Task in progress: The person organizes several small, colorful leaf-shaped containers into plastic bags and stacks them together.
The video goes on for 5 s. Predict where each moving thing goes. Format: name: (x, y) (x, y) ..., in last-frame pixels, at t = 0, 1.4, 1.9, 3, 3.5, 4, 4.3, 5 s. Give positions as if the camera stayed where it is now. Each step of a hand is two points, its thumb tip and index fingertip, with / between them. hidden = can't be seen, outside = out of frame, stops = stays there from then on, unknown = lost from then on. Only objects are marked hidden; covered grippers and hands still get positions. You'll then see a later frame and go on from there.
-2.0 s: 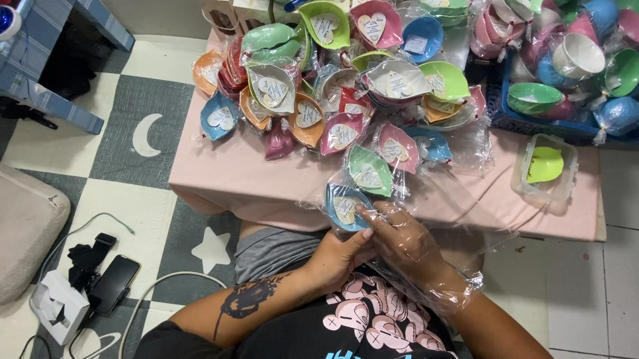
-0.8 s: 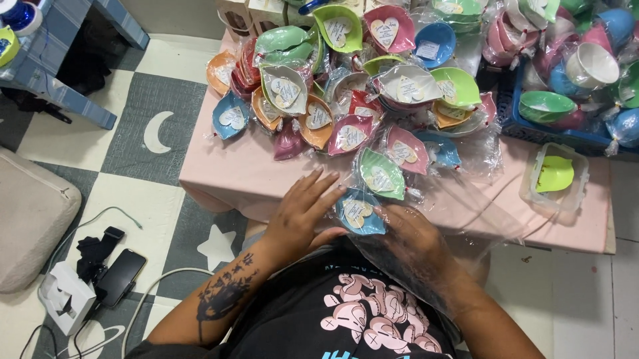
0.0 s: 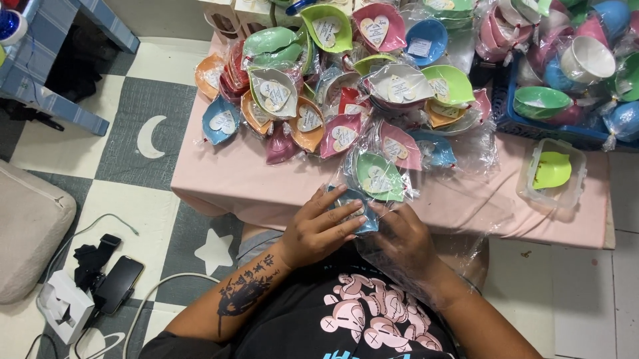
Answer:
large clear plastic bag: (419, 229) (409, 223) (410, 224) (408, 219) (408, 223) (408, 221) (409, 219) (399, 207)
stack of leaf dishes with blue top: (356, 211) (337, 198) (339, 199) (338, 202) (342, 208) (346, 211) (343, 206) (350, 216)
stack of leaf dishes with mint green top: (379, 177) (379, 177) (379, 177) (379, 177) (379, 177) (379, 177) (379, 177) (362, 160)
left hand: (357, 234)/(365, 220) (350, 228)/(353, 227) (359, 228)/(361, 233) (364, 232)/(362, 236) (306, 183)/(306, 168) (348, 203)/(336, 181) (352, 196)/(329, 166) (360, 180)/(343, 137)
right hand: (372, 230)/(374, 208) (370, 225)/(379, 219) (364, 226)/(376, 223) (372, 228)/(359, 220) (371, 227)/(366, 213) (376, 220)/(372, 212) (381, 227)/(377, 217) (379, 187)/(380, 179)

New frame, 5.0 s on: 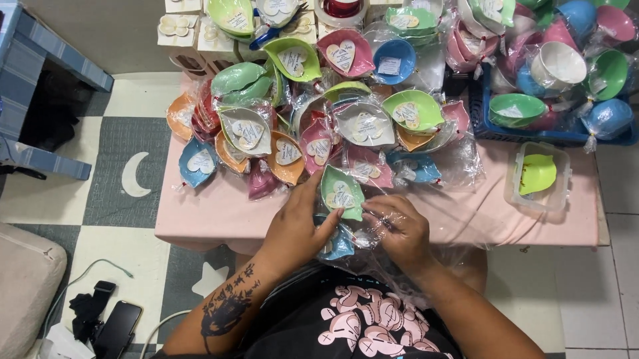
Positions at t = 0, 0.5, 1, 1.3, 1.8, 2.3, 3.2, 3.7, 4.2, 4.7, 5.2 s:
large clear plastic bag: (384, 234) (386, 232) (392, 227) (394, 224) (394, 224) (395, 219) (400, 230) (399, 226) (399, 226) (397, 218) (398, 219)
left hand: (342, 212)/(320, 168) (368, 220)/(367, 179) (365, 212)/(372, 174) (369, 203)/(380, 167) (373, 198)/(384, 162) (370, 195)/(384, 163) (364, 253)/(374, 211) (365, 252)/(374, 210) (363, 247)/(373, 208) (387, 215)/(384, 164) (382, 213)/(380, 166)
right hand: (363, 213)/(363, 206) (389, 212)/(386, 200) (388, 190)/(389, 165) (391, 182)/(393, 159) (379, 220)/(381, 188) (378, 215)/(390, 186) (355, 240)/(362, 231) (360, 235)/(358, 226) (360, 237)/(365, 234) (369, 240)/(368, 237) (383, 203)/(381, 171)

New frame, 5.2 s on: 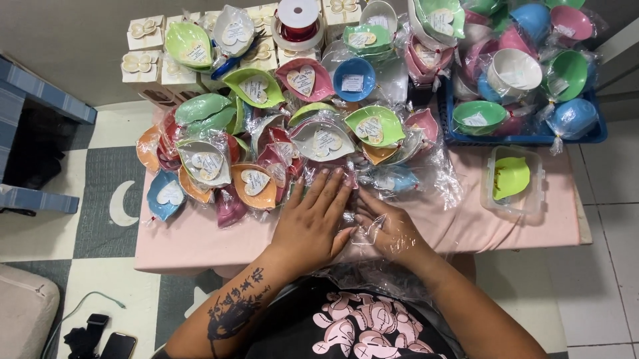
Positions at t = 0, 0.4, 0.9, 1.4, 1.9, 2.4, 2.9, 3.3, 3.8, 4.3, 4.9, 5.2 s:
lime green leaf dish: (374, 126) (374, 126) (374, 126) (374, 126) (374, 126) (374, 126) (374, 126) (374, 126) (374, 126) (379, 119) (325, 168) (313, 172)
orange leaf dish: (378, 153) (378, 153) (378, 153) (378, 153) (378, 153) (378, 153) (378, 153) (378, 153) (378, 153) (378, 153) (379, 136) (381, 142)
left hand: (354, 231)/(349, 183) (355, 229)/(348, 182) (346, 222)/(338, 176) (345, 223)/(344, 182) (344, 218)/(345, 181) (344, 222)/(351, 186) (351, 226)/(350, 184) (355, 228)/(347, 180) (359, 241)/(349, 188) (345, 238)/(337, 179) (309, 179)/(310, 140) (295, 181)/(299, 144)
right hand: (357, 219)/(354, 187) (361, 213)/(356, 182) (370, 206)/(360, 182) (360, 235)/(358, 184) (359, 224)/(361, 196) (345, 227)/(348, 207) (359, 227)/(353, 205) (483, 210)/(469, 206) (406, 159)/(401, 134) (379, 142)/(384, 95) (404, 124)/(399, 96) (401, 135)/(405, 132)

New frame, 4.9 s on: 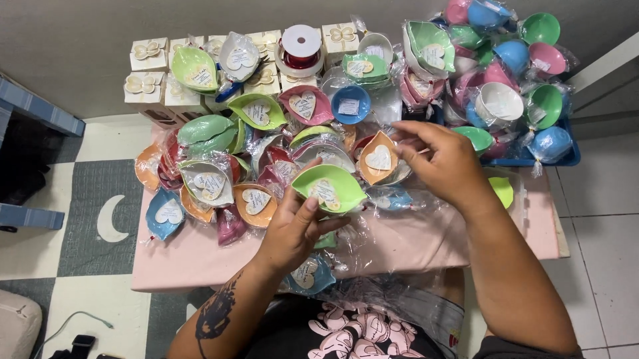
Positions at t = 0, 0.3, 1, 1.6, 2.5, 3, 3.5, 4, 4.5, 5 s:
lime green leaf dish: (329, 189) (317, 193) (302, 204) (290, 196) (295, 216) (271, 207) (272, 207) (274, 219) (281, 218) (262, 208)
orange leaf dish: (377, 159) (377, 162) (325, 218) (312, 215) (305, 217) (278, 208) (280, 208) (284, 220) (289, 220) (268, 211)
mint green leaf dish: hidden hidden (377, 161) (376, 165) (323, 220) (301, 212) (304, 211) (295, 216) (298, 217) (278, 211)
white leaf dish: hidden hidden (399, 169) (399, 169) (399, 169) (386, 173) (376, 152) (310, 212) (308, 215) (301, 213)
left hand: (315, 201)/(314, 162) (301, 203)/(303, 166) (314, 209)/(324, 181) (296, 204)/(311, 184) (330, 233)/(313, 186) (299, 224)/(286, 187) (304, 219)/(288, 181) (330, 238)/(288, 192) (315, 236)/(298, 195) (302, 233)/(279, 188)
right hand: (401, 149)/(397, 123) (396, 156)/(400, 153) (327, 196)/(324, 192) (390, 160)/(396, 153) (323, 195)/(322, 187) (405, 163)/(405, 156) (407, 148)/(402, 127) (337, 221)/(312, 190) (303, 300)/(308, 190) (349, 186)/(329, 167)

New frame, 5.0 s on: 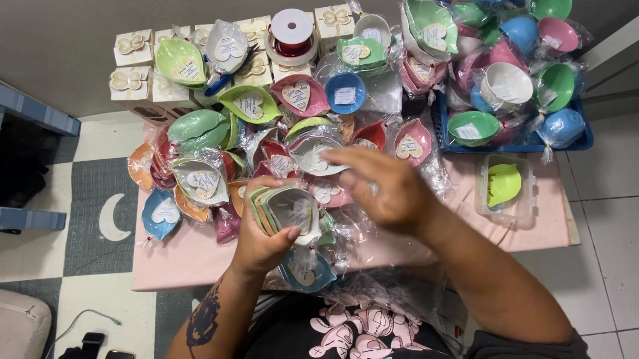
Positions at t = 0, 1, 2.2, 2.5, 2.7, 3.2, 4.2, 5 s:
large clear plastic bag: (369, 257) (369, 257) (369, 257) (369, 257) (369, 257) (369, 257) (394, 267) (384, 268)
lime green leaf dish: (257, 207) (273, 218) (352, 340) (359, 334) (365, 325) (397, 305) (460, 265) hidden
orange leaf dish: (265, 208) (283, 218) (362, 341) (363, 338) (369, 329) (401, 309) (466, 264) hidden
mint green leaf dish: (273, 210) (291, 218) (372, 348) (369, 347) (375, 338) (408, 317) (472, 264) hidden
white leaf dish: (296, 213) (303, 220) outside outside outside (423, 341) (486, 269) hidden
red leaf dish: (368, 138) (332, 225) outside outside outside outside (503, 274) (426, 248)
left hand: (299, 232)/(274, 185) (324, 234)/(288, 193) outside/(363, 307) outside/(371, 302) outside/(378, 300) (422, 344)/(412, 287) (440, 233)/(432, 240) (430, 252)/(469, 248)
right hand: (346, 182)/(325, 162) (356, 211)/(325, 179) (350, 354)/(377, 297) (389, 339)/(380, 324) (380, 339)/(389, 314) (400, 322)/(424, 287) (466, 281)/(483, 226) (387, 266)/(399, 227)

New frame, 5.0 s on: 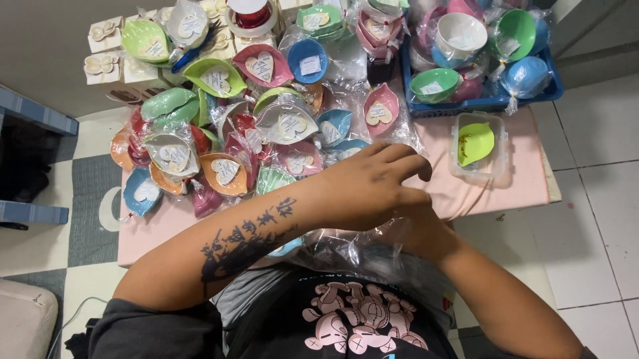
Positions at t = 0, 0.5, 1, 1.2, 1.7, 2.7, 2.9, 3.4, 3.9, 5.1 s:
large clear plastic bag: (354, 231) (350, 222) (350, 221) (352, 221) (351, 217) (353, 217) (352, 216) (356, 218) (361, 218) (329, 216)
red leaf dish: (384, 202) (348, 193) (342, 186) (346, 185) (348, 177) (352, 178) (351, 177) (351, 173) (344, 174) (337, 176)
left hand: (390, 206)/(424, 197) (317, 205)/(321, 164) (319, 210)/(335, 181) (318, 208)/(335, 181) (315, 213)/(340, 193) (336, 217)/(363, 188) (337, 218)/(361, 187) (335, 217)/(360, 185) (340, 212)/(360, 186) outside/(387, 344)
right hand: (356, 229)/(369, 192) (360, 193)/(354, 163) (363, 192)/(342, 170) (373, 202)/(352, 167) (354, 199)/(364, 161) (366, 196)/(371, 165) (367, 187)/(367, 170) (370, 180)/(372, 165) (389, 191)/(391, 169) (335, 110)/(326, 103)

